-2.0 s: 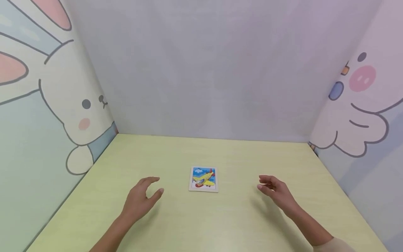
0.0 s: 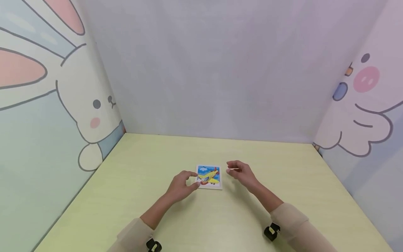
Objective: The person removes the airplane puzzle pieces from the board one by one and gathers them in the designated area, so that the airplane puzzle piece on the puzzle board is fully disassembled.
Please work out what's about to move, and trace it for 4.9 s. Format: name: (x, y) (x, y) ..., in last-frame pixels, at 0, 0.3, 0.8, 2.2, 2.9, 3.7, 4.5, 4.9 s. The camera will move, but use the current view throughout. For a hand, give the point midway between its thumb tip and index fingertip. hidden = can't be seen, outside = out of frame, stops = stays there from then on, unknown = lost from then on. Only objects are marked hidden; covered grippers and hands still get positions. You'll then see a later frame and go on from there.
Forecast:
left hand: (198, 182) (200, 182) (207, 183) (207, 189) stops
right hand: (228, 169) (222, 168) (215, 164) (202, 166) (201, 170) (202, 170) stops

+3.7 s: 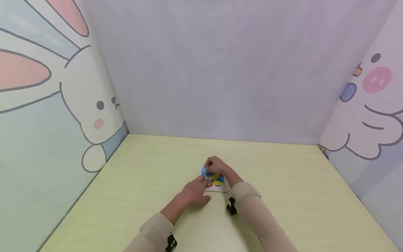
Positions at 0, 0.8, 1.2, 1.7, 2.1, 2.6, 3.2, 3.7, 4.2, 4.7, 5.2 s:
blue puzzle piece with white cloud: (205, 171) (205, 171) (206, 170) (207, 165) (212, 167) (220, 167) (230, 168) (233, 168) stops
right hand: (206, 171) (205, 170) (206, 169) (208, 165) (213, 167) (221, 167) (232, 167) (235, 167) stops

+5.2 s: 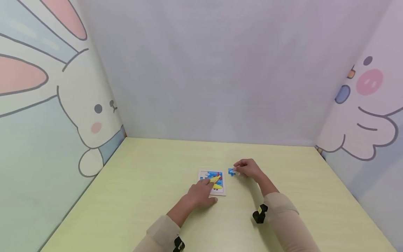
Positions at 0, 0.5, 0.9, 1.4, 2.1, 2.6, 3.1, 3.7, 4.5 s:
blue sky puzzle piece: (212, 174) (212, 174) (212, 174) (212, 174) (210, 174) (210, 174) (211, 173) (214, 169) (219, 170)
right hand: (236, 169) (229, 169) (221, 169) (214, 170) (211, 175) (212, 174) (213, 175) (217, 170) (223, 171)

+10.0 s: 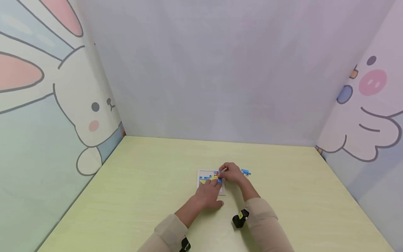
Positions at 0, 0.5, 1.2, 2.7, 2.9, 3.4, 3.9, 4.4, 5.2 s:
puzzle piece with red airplane tail: (217, 174) (217, 174) (218, 173) (231, 170) (236, 172) (249, 171) (258, 172) stops
right hand: (220, 175) (219, 176) (221, 175) (234, 171) (238, 172) (251, 171) (262, 172) stops

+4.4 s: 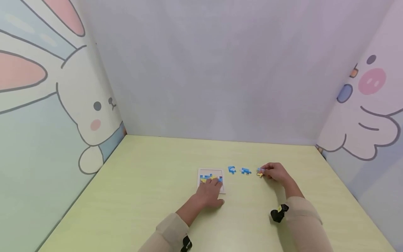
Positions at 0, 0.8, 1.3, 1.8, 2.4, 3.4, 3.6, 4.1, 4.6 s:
left hand: (223, 194) (224, 195) (225, 196) (214, 195) (208, 198) stops
right hand: (263, 172) (264, 173) (262, 173) (250, 176) (236, 175) (212, 176) (209, 176) (206, 180) (206, 179)

